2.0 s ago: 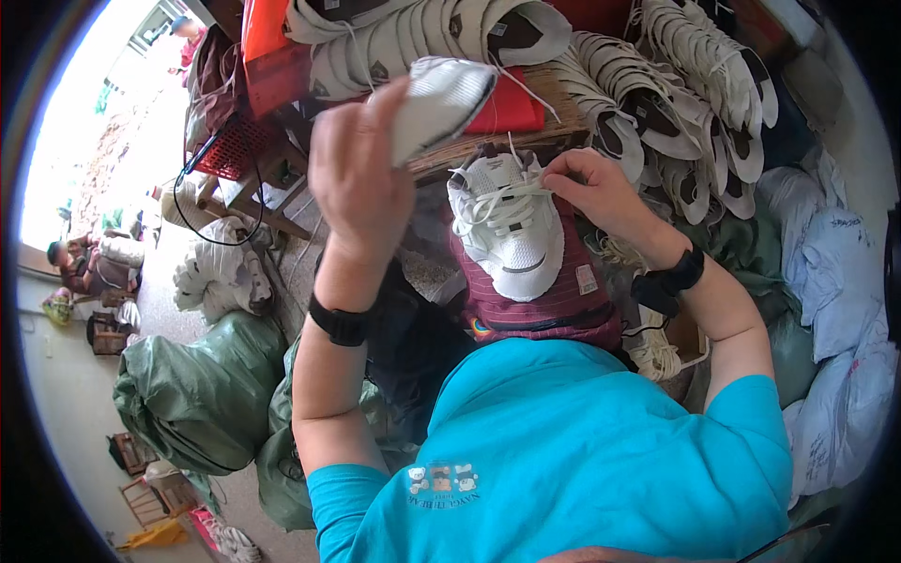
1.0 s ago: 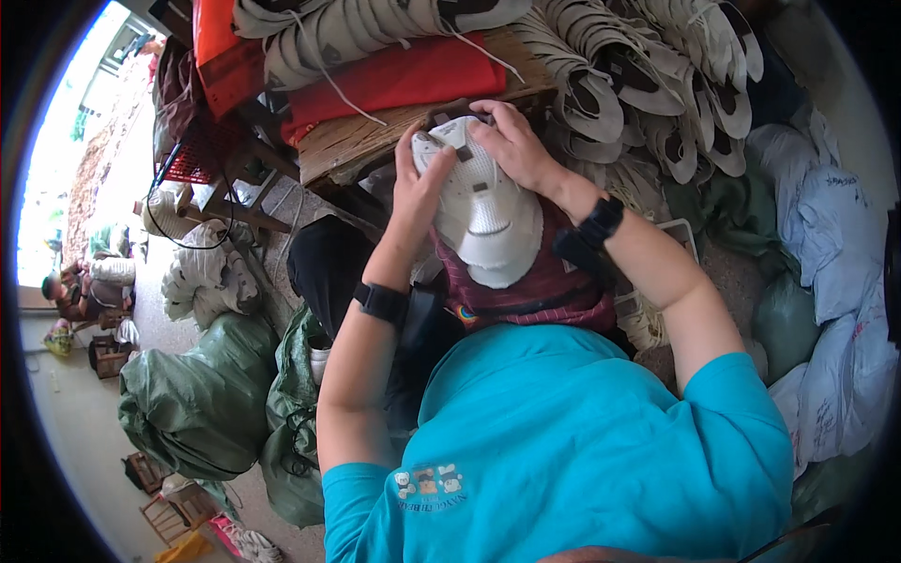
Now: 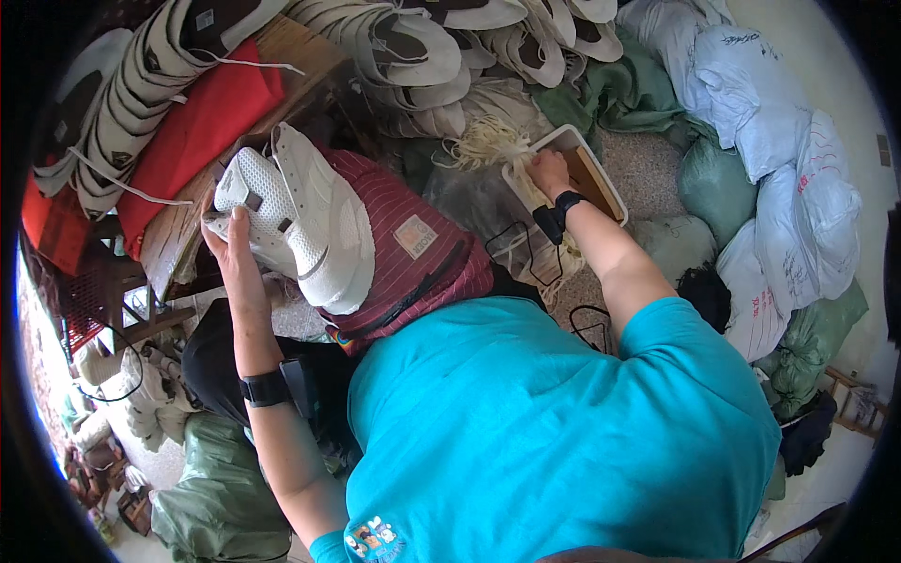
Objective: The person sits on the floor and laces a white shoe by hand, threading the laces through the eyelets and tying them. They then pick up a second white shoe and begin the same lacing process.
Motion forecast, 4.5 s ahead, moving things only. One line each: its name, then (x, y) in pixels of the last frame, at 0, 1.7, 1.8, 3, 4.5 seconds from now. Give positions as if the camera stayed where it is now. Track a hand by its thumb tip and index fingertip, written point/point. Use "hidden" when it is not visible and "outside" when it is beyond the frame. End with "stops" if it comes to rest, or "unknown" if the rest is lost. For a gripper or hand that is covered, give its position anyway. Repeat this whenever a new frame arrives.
white shoe upper: (298, 214) (273, 224) (273, 224) (292, 229) (295, 223)
white shoelace: hidden (310, 245) (310, 246) (305, 217) (250, 269)
left hand: (232, 210)/(219, 197) (320, 254)/(335, 270) (311, 252)/(326, 266) (315, 242)/(293, 224) (159, 423)/(155, 417)
right hand: (529, 165)/(536, 162) (327, 241)/(306, 241) (326, 242)/(309, 241) (314, 216)/(315, 206) (376, 191)/(378, 183)

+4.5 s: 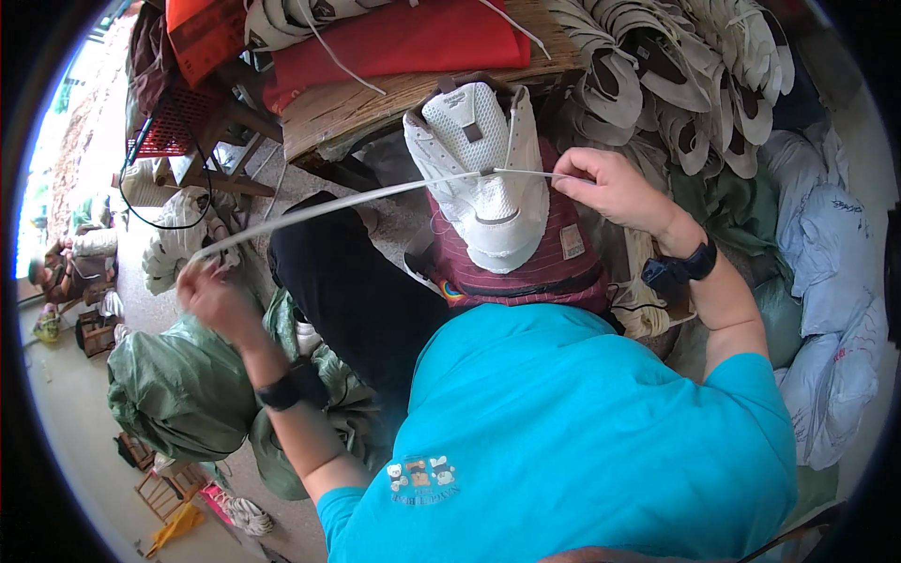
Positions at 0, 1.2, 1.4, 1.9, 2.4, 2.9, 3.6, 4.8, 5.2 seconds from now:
white shoelace: (408, 186) (535, 185) (533, 182) (510, 179) (505, 169) (499, 171) (494, 161) (486, 166) (468, 163)
left hand: (198, 277)/(196, 269) (453, 189)/(450, 187) (457, 189)/(453, 175) (444, 192)/(455, 163) (456, 191)/(447, 175) (457, 157)/(450, 159) (487, 136)/(493, 156) (446, 136)/(457, 143) (453, 148)/(461, 147)
right hand: (560, 187)/(560, 181) (676, 200)/(669, 199) (613, 151)/(606, 131) (554, 157)/(537, 152) (530, 161)/(526, 163) (522, 165)/(525, 163) (523, 170)/(520, 151) (496, 145)/(505, 146) (479, 147)/(475, 146)

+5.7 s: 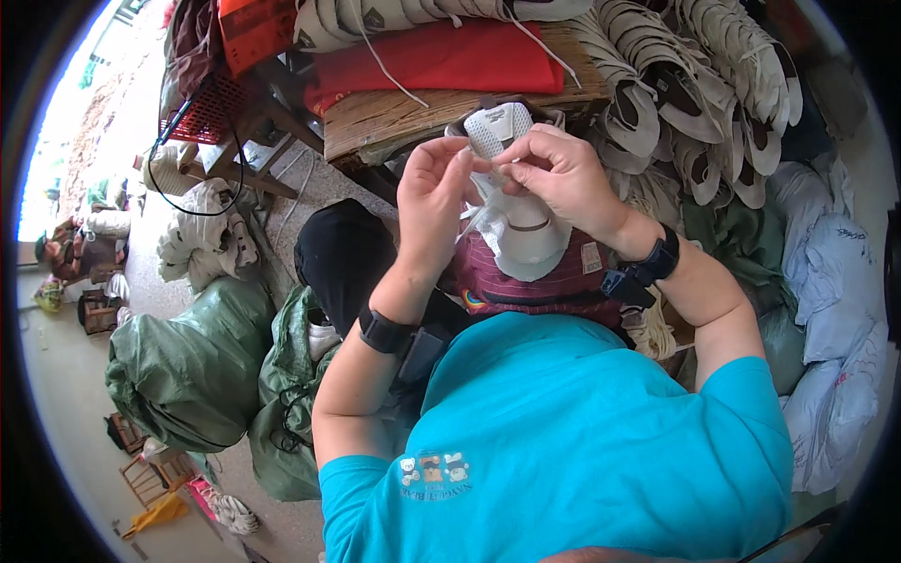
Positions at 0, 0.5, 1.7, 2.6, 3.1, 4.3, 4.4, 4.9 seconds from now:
white shoe upper: (515, 197) (515, 197) (515, 197) (515, 185) (510, 190) (495, 189) (493, 189) (505, 187)
white shoelace: (487, 194) (594, 133) (523, 192) (482, 192) (481, 112) (469, 134) (469, 134) (503, 115)
left hand: (466, 150)/(473, 146) (561, 216)/(580, 230) (550, 33)/(607, 87) (436, 158)/(456, 180) outside/(413, 6) outside/(454, 24) outside/(450, 18) outside/(473, 15)

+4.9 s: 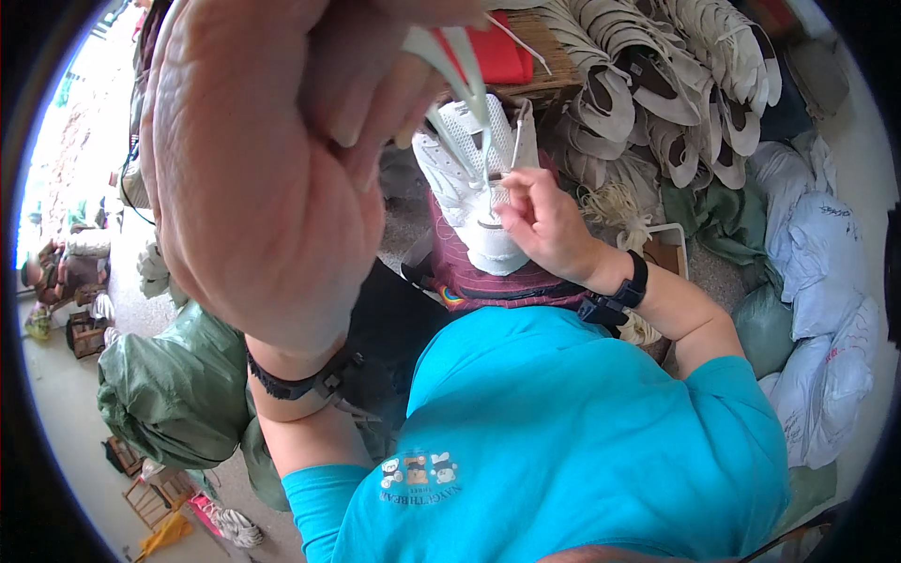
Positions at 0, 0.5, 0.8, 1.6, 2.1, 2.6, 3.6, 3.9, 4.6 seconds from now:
white shoelace: (472, 106) (426, 118) (426, 119) (424, 88) (434, 165) (487, 172) stops
left hand: outside (260, 11)/(337, 8) (259, 25)/(337, 25) (194, 8)/outside (181, 188)/(191, 176) (161, 250)/(166, 244) (437, 172)/(456, 185) (448, 179)/(463, 204) (440, 187)/(451, 152)
right hand: (500, 207)/(509, 183) (516, 182)/(519, 168) (517, 181)/(521, 175) (456, 123)/(431, 143) (637, 56)/(612, 40) (735, 157)/(732, 150) (523, 165)/(522, 174) (520, 163)/(528, 162) (529, 162)/(508, 137)

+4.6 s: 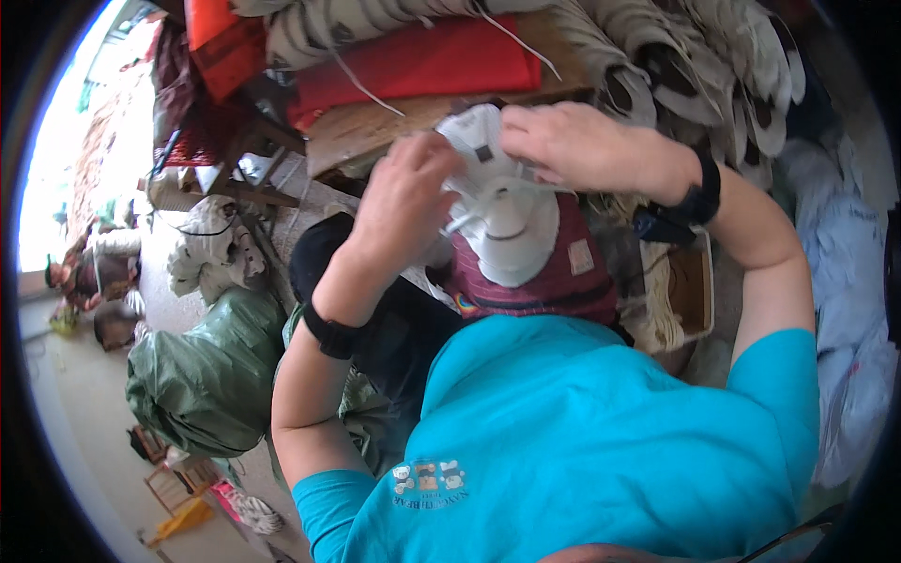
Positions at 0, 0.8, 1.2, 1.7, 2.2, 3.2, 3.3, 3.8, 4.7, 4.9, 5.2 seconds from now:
white shoe upper: (496, 190) (494, 196) (498, 197) (498, 189) (480, 204) (508, 188) (498, 188) (513, 233) (495, 187) stops
white shoelace: (500, 187) (499, 193) (501, 196) (496, 197) (479, 197) hidden hidden (555, 125) (419, 177) (429, 181) (478, 171)
left hand: (453, 199)/(463, 164) (462, 203)/(473, 175) (476, 206)/(474, 177) (484, 171)/(475, 169) (456, 91)/(457, 90) (467, 213)/(466, 204) (452, 201)/(451, 195) (539, 189)/(547, 162) (247, 187)/(270, 185) (220, 204)/(232, 210) (192, 228)/(203, 224)
right hand: (544, 172)/(521, 148) (555, 174)/(538, 155) (552, 175)/(538, 156) (535, 162)/(543, 153) (495, 120)/(492, 123) unknown

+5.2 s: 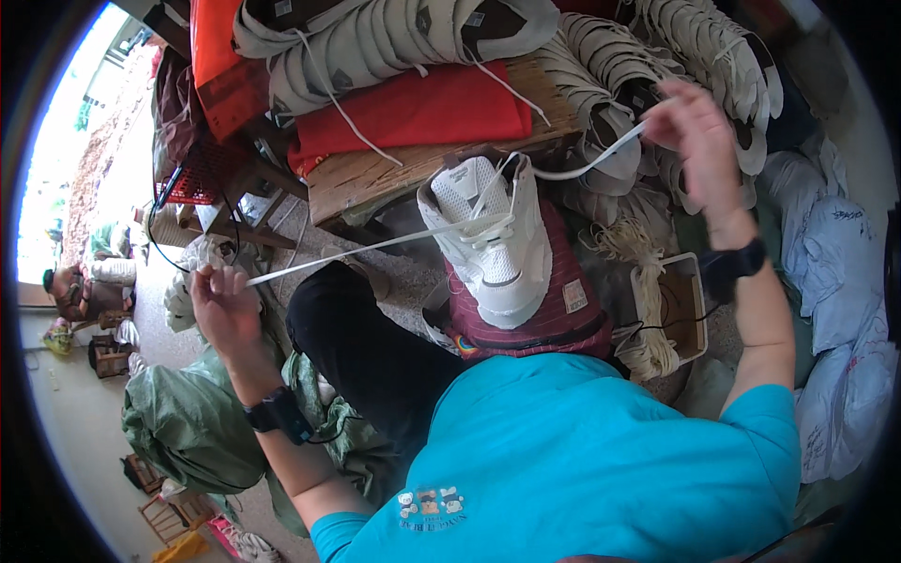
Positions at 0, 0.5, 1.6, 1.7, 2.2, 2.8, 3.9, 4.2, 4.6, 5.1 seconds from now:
white shoelace: (472, 221) (492, 221) (488, 224) (488, 224) (491, 222) (492, 222) (485, 226) (492, 222) (491, 225) (463, 235)
left hand: (193, 273)/(204, 271) (171, 306)/(175, 308) (452, 235)/(463, 255) (452, 234)/(462, 255) (448, 238)/(436, 227) (459, 224)/(447, 225) (459, 217)/(474, 205) (471, 215)/(467, 203) (468, 209)/(457, 205) (420, 214)/(430, 209)
right hand: (676, 104)/(660, 92) (789, 105)/(781, 100) (531, 215)/(530, 205) (534, 215)/(531, 206) (531, 195)/(516, 179) (509, 199)/(524, 198) (502, 194)/(499, 187) (498, 194)/(496, 182) (485, 189)/(479, 175) (441, 199)/(436, 191)

